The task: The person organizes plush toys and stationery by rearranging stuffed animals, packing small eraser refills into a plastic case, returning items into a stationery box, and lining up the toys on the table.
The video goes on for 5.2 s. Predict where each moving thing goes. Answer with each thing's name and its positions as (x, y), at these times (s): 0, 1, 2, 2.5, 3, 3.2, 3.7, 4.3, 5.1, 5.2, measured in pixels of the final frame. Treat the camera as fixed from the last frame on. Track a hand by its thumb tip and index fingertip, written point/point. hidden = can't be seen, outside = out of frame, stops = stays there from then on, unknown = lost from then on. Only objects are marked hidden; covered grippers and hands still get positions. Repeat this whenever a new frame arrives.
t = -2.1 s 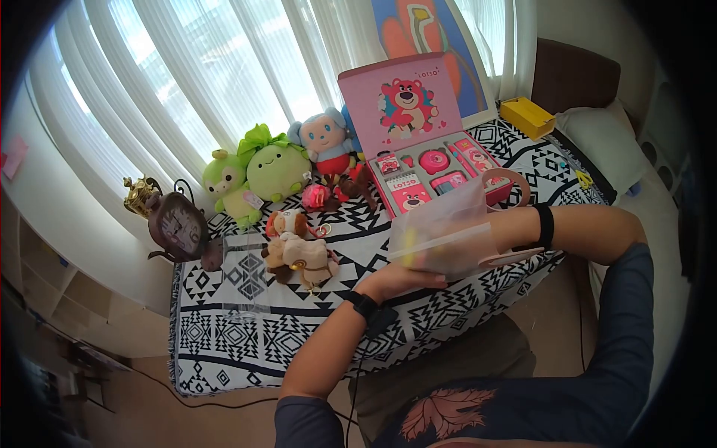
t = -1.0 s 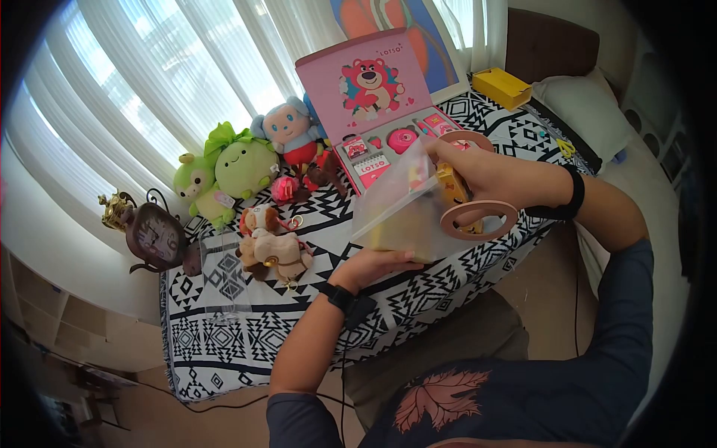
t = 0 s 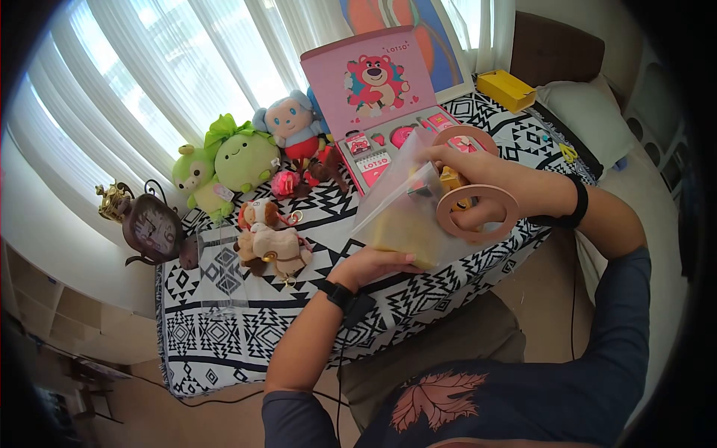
narrow yellow carton: (451, 184) (415, 215) (408, 221) (405, 219) (403, 223) (404, 219) (525, 128) (496, 172) stops
small multicolored box: hidden hidden hidden hidden hidden hidden hidden hidden (444, 190) (468, 154)
right hand: (462, 220)/(419, 168) (368, 238)/(345, 218) (408, 248)/(385, 228) (406, 250)/(383, 229) (397, 251)/(376, 229) (418, 248)/(397, 226) (510, 117)/(505, 99) (503, 158)/(505, 154) (443, 215)/(439, 187) (482, 178)/(481, 147)

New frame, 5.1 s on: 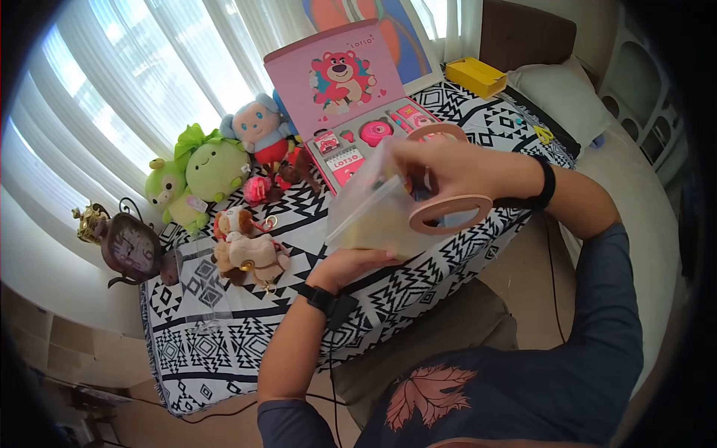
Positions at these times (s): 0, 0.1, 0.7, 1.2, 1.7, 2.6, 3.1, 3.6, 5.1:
translucent gift bag with pink ring handles: (384, 206) (384, 199) (399, 204) (411, 210) (428, 201) (400, 183) (377, 178) (373, 178) (463, 88)
small multicolored box: (417, 183) (438, 144) (484, 153) (484, 153) (484, 153) (484, 153) (484, 153) hidden hidden
flat yellow plastic package: (367, 235) (367, 233) (362, 236) (373, 230) (387, 227) (419, 162) (499, 97) (485, 150) (485, 150)
left hand: (390, 255)/(398, 235) (389, 253)/(397, 238) (393, 262)/(400, 241) (400, 269)/(407, 239) (399, 265)/(405, 227) (369, 250)/(385, 209) (346, 241)/(369, 206) (354, 244)/(369, 207) (391, 239)/(391, 228)
right hand: (417, 208)/(411, 180) (455, 167)/(451, 135) (497, 120)/(504, 122) (419, 246)/(387, 231) (405, 241)/(368, 218) (426, 134)/(402, 120) (498, 73)/(485, 75) (469, 212)/(437, 178) (460, 115)/(471, 103)

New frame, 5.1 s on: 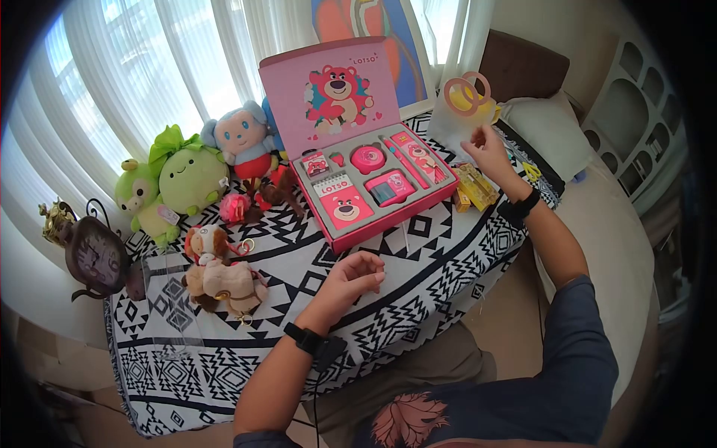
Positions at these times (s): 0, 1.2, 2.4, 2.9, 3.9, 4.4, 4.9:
pink Lotso pencil box: (419, 158) (419, 131) (423, 169) (442, 236) (514, 255) (515, 242) (496, 229)
bunch of pink pencils: hidden hidden (401, 246) (398, 246) (415, 234) stops
left hand: (381, 277)/(382, 266) (383, 280)/(385, 271) (392, 295)/(405, 267) (360, 270)/(357, 260) (371, 255)/(360, 245) (367, 261)/(348, 250) (439, 278)/(433, 264)
right hand: (457, 149)/(469, 137) (417, 142)/(417, 136) (420, 197)/(412, 179) (453, 251)/(449, 249) (508, 275)/(505, 259) (507, 268)/(505, 253) (500, 246)/(498, 237)

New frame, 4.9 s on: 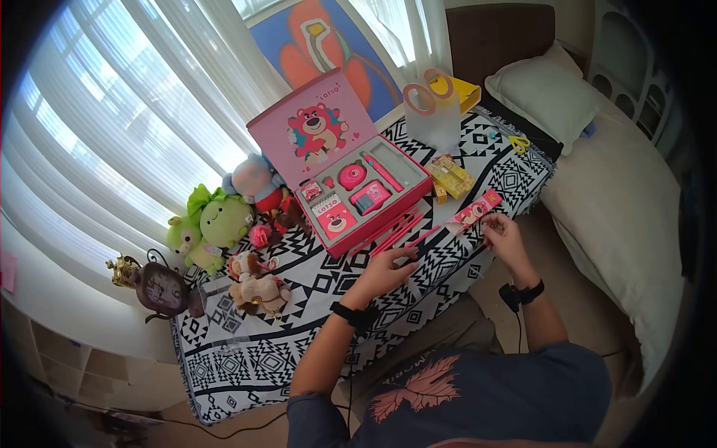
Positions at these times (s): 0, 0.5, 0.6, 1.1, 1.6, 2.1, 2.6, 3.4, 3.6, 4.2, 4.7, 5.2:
pink Lotso pencil box: (474, 213) (448, 217) (442, 218) stops
pink crank pencil sharpener: (370, 198) (370, 198) (370, 198) (366, 200) (364, 197) (363, 197) (364, 168) (416, 241) stops
round pink desk vacuum: (352, 176) (352, 176) (352, 176) (352, 176) (352, 176) (352, 176) (352, 176) (352, 176) (352, 176) (352, 175) (354, 175) (396, 257)
left hand: (416, 267)/(414, 255) (380, 257)/(391, 252) (372, 254)/(384, 247) (335, 231)/(374, 240) (344, 236)/(372, 242) (345, 237)/(374, 242) (343, 236)/(373, 243) (335, 233)/(367, 245) unknown
right hand: (482, 228)/(481, 220) (393, 191)/(390, 184) (381, 193)/(373, 181) (383, 205)/(368, 189) (380, 202)/(365, 183) (379, 204)/(360, 184) (385, 180)/(362, 155) (400, 210)/(384, 187) (361, 191)/(356, 172) (354, 186)/(356, 162) (356, 182)/(345, 167) (407, 267)/(379, 244)

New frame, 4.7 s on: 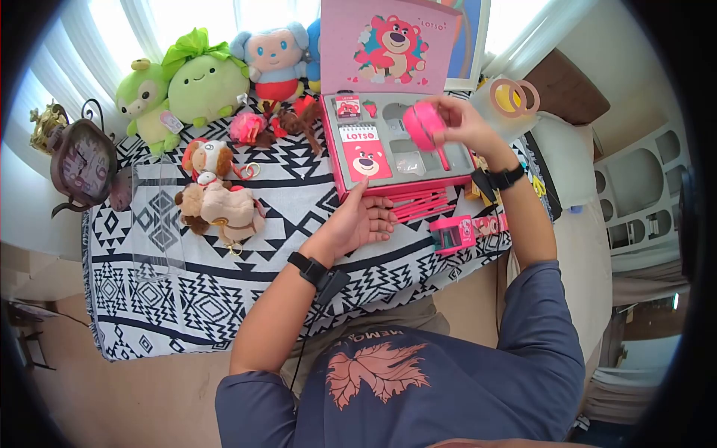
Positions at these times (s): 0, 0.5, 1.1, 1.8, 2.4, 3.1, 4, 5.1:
round pink desk vacuum: (425, 125) (419, 236) stops
thick pink pen: (441, 156) (441, 156) (437, 138) (442, 132) (448, 208) hidden hidden hidden
Lotso spiral notepad: (364, 152) (364, 152) (364, 152) (364, 152) (364, 152) (366, 155) (369, 152) (297, 181)
right hand: (432, 137)/(418, 110) (431, 255)/(414, 215) (434, 122)/(430, 115) (434, 108)/(437, 104) (447, 203)/(440, 192) (366, 158)/(360, 138) (354, 137)/(360, 117) (360, 117)/(349, 94)

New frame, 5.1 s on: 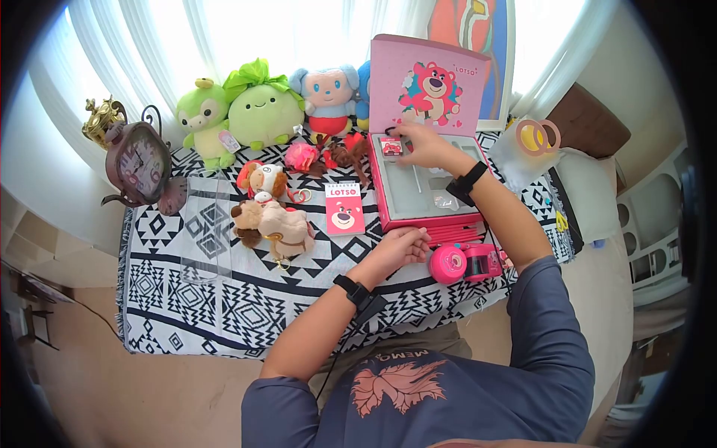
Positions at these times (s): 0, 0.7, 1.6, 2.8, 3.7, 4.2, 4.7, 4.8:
small clear eraser refill case: (392, 147) (391, 148) (401, 145) (374, 246) (373, 242) (370, 226) (408, 186) (435, 184)
right hand: (402, 155)/(393, 134) (397, 159)/(398, 144) (406, 159)/(406, 149) (393, 263)/(389, 237) (395, 263)/(394, 243) (385, 258)/(385, 246) (421, 207)/(414, 213) (426, 200)/(424, 191)

